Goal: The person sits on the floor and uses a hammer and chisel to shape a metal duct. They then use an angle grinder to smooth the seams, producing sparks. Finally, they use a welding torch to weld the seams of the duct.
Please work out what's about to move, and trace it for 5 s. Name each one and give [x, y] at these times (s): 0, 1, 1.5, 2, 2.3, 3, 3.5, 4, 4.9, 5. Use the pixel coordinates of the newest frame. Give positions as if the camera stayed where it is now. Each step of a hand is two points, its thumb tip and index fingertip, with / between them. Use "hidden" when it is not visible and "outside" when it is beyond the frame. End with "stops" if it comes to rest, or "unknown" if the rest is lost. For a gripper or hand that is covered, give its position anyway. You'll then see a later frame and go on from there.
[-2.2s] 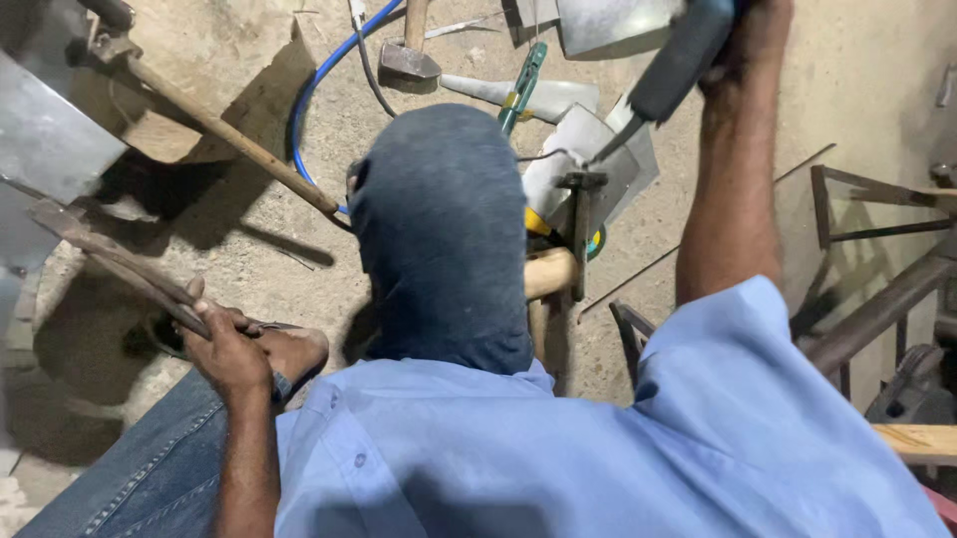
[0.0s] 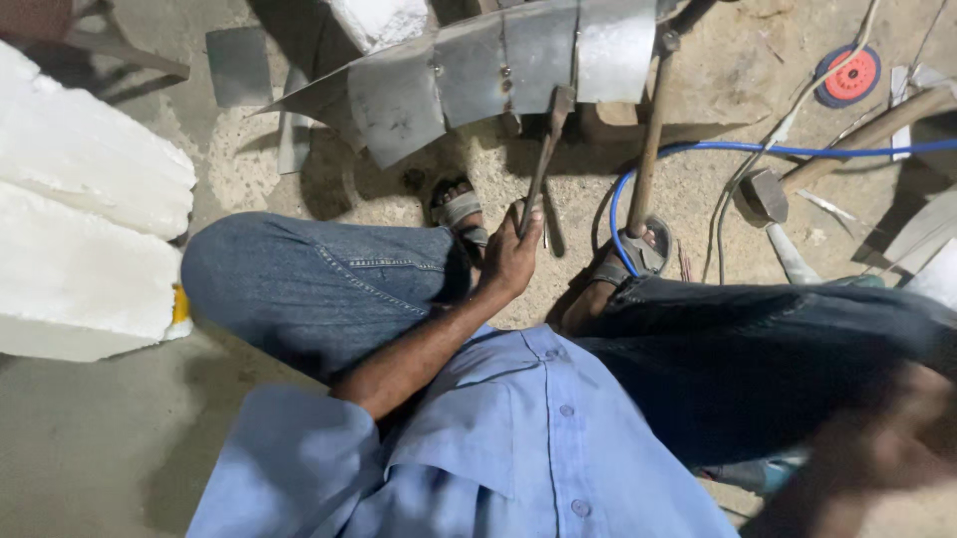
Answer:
rusty metal tongs: [544, 164] [554, 203] [554, 206] [550, 191] [546, 192] [604, 200] [637, 192] [634, 184] [660, 181] [655, 181]
left hand: [538, 215]/[534, 205] [434, 151]/[426, 53] [441, 153]/[427, 59] [445, 155]/[429, 65] [449, 161]/[435, 66] [428, 149]/[433, 64] [444, 130]/[450, 58] [473, 139]/[466, 75] [473, 131]/[471, 68] [472, 127]/[469, 69]

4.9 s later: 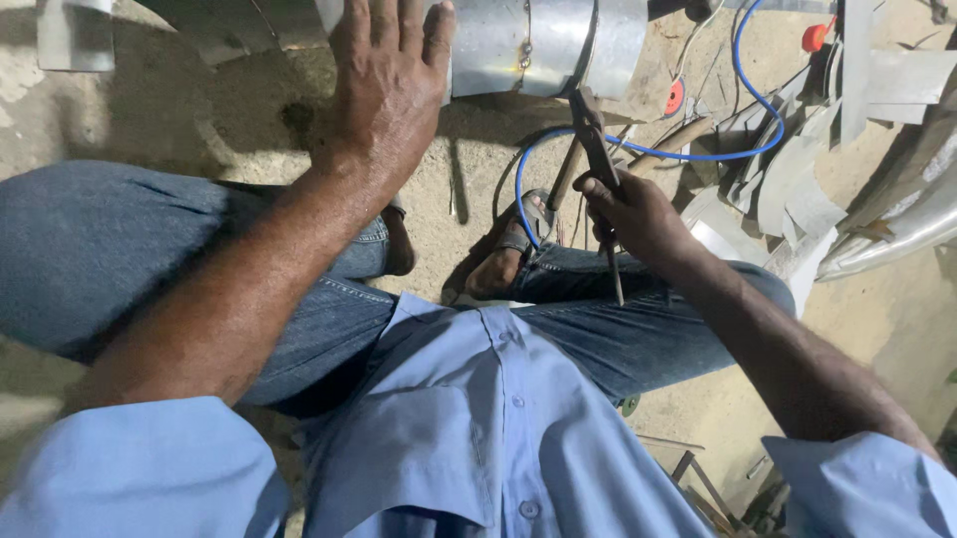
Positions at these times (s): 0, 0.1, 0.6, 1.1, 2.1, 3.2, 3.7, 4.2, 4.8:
rusty metal tongs: [601, 172] [601, 171] [621, 162] [573, 168] [567, 139] [533, 155] [523, 150] [519, 148] [526, 156]
left hand: [413, 80]/[435, 4] [413, 76]/[432, 3] [382, 82]/[418, 14] [351, 76]/outside [359, 94]/outside [360, 100]/outside [352, 92]/outside [493, 294]/[470, 216] [514, 265]/[498, 245]
right hand: [587, 184]/[584, 201] [590, 183]/[579, 199] [624, 170]/[588, 183] [564, 193]/[553, 186] [542, 166]/[567, 117] [508, 175]/[546, 130] [498, 172]/[541, 129] [504, 157]/[513, 154] [521, 170]/[518, 152]

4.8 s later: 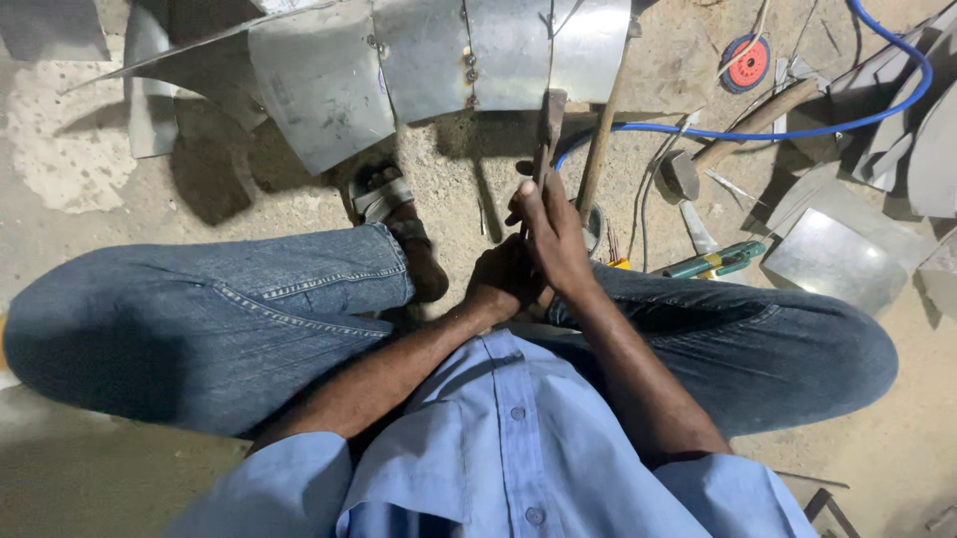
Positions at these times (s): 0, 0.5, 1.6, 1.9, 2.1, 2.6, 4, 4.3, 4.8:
rusty metal tongs: [544, 167] [537, 175] [444, 165] [433, 162] [456, 175] [451, 164] [533, 167] stops
green welding electrode holder with blue cable: [715, 262] [715, 262] [715, 262] [715, 262] [715, 262] outside [739, 275] [735, 269] [737, 264]
left hand: [549, 278]/[533, 258] [560, 267]/[535, 247] [487, 233]/[472, 245] [479, 232]/[462, 242] [499, 238]/[474, 250] [494, 235]/[469, 254] [546, 240]/[513, 246] stops
right hand: [524, 189]/[529, 167] [525, 213]/[527, 180] [797, 402]/[798, 391] [699, 311]/[702, 310] [710, 259]/[696, 260] [914, 334]/[949, 373] [727, 358]/[764, 304] [719, 354]/[758, 296] [730, 353]/[769, 294]

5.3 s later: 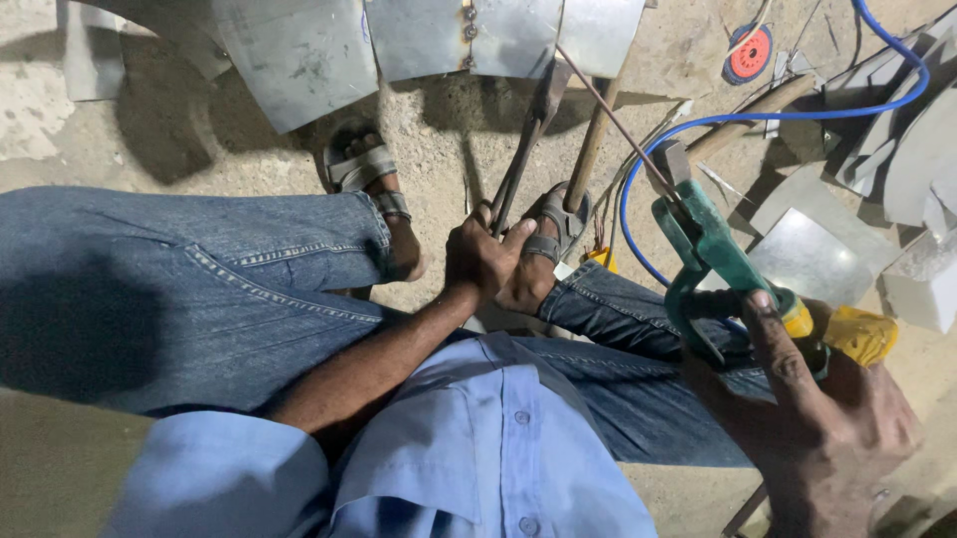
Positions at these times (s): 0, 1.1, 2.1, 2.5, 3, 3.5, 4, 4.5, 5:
rusty metal tongs: [523, 146] [510, 147] [518, 146] [519, 138] [512, 140] [534, 132] [571, 113] [559, 125] [565, 123]
curved segmented sheet-metal duct: [416, 33] [416, 33] [416, 33] [416, 33] [416, 33] [416, 33] outside [404, 6] outside
green welding electrode holder with blue cable: [725, 259] outside [714, 169] stops
left hand: [532, 225]/[501, 226] [523, 219]/[490, 221] [513, 222]/[491, 220] [509, 221]/[492, 210] [407, 172]/[387, 137] [290, 70]/[305, 71] [289, 71]/[310, 74] [282, 77]/[298, 75] [242, 13]/[252, 29]
right hand: [708, 355]/[758, 290] [905, 282]/outside [508, 205]/[518, 170] [466, 188]/[487, 196] [470, 176]/[480, 184] [509, 186]/[520, 152] [539, 168]/[535, 163] [525, 162]/[529, 187] [532, 159]/[536, 184]

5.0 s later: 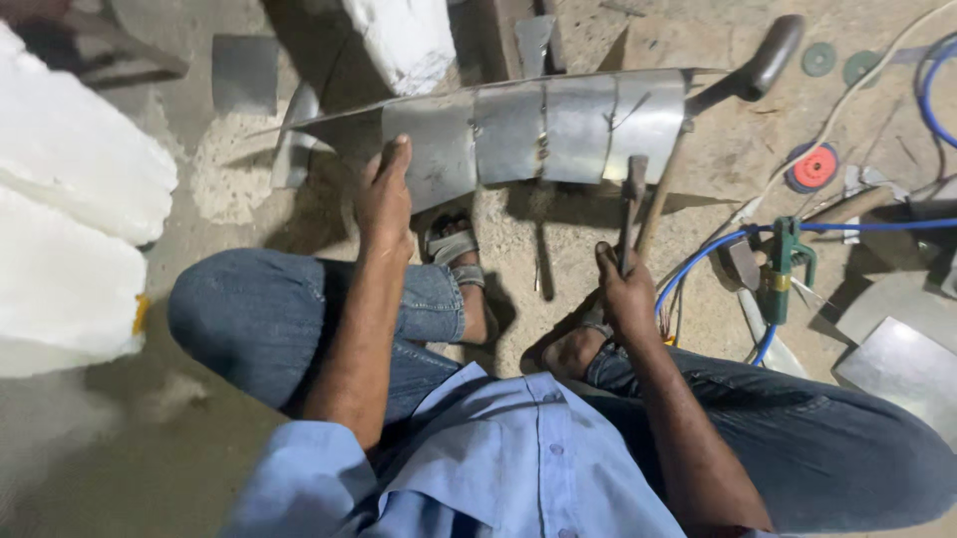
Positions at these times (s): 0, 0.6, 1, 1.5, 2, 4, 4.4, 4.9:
rusty metal tongs: [630, 221] [624, 204] [674, 264] [662, 309] [678, 337] [638, 307] [651, 295] [654, 295]
curved segmented sheet-metal duct: [505, 131] [537, 40] [565, 56] [677, 143] [675, 150] [628, 135] [643, 109] [646, 119]
left hand: [397, 140]/[399, 149] outside/[355, 66] [240, 28]/[306, 96] [582, 59]/[558, 105] [580, 57]/[557, 101] outside outside outside
right hand: [599, 249]/[602, 271] [589, 223]/[582, 250] [624, 292]/[617, 310] [638, 304]/[617, 318] [640, 338]/[616, 362] [608, 291]/[603, 292] [620, 272]/[627, 259] [621, 281]/[625, 274]

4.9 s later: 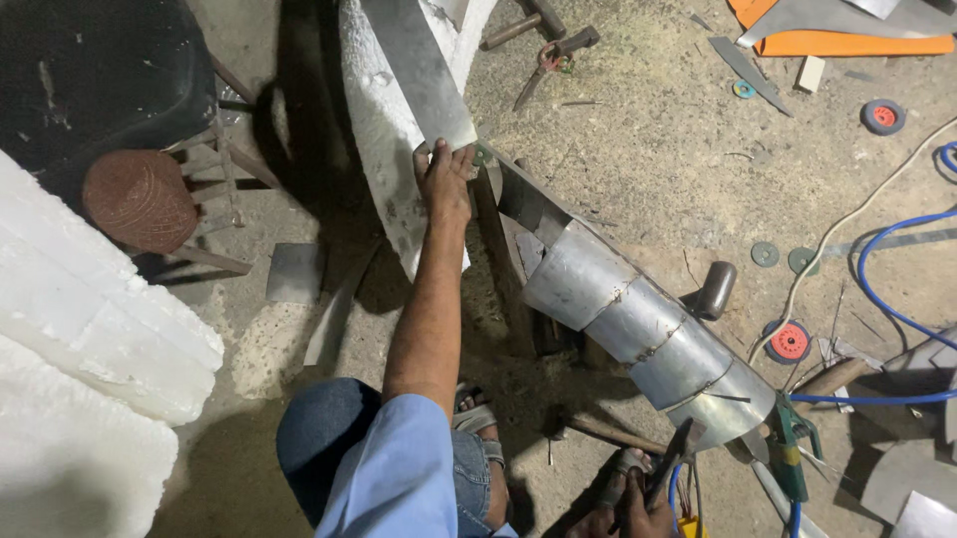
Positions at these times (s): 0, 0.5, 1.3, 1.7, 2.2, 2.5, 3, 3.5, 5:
rusty metal tongs: [664, 472] [663, 481] [662, 479] [667, 480] [667, 481] [666, 480] [666, 480] [669, 488] [668, 494]
long curved sheet-metal strip: [419, 63] [407, 90] [416, 88] [371, 113] [364, 127] [377, 123] [388, 106] [418, 111] [430, 97]
left hand: [439, 123]/[433, 124] [467, 139]/[465, 140] [443, 146]/[441, 140] [432, 150]/[449, 149] [388, 143]/[432, 165] [423, 130]/[432, 146] [439, 113]/[457, 124] [462, 115]/[434, 128] [466, 104]/[442, 113]
right hand: [629, 457]/[632, 448] [630, 468]/[625, 470] [632, 465]/[631, 474] [635, 463]/[630, 475] [636, 465]/[630, 482] [634, 469]/[628, 486] [633, 468]/[626, 478] [637, 473]/[634, 486] [635, 476]/[632, 488]

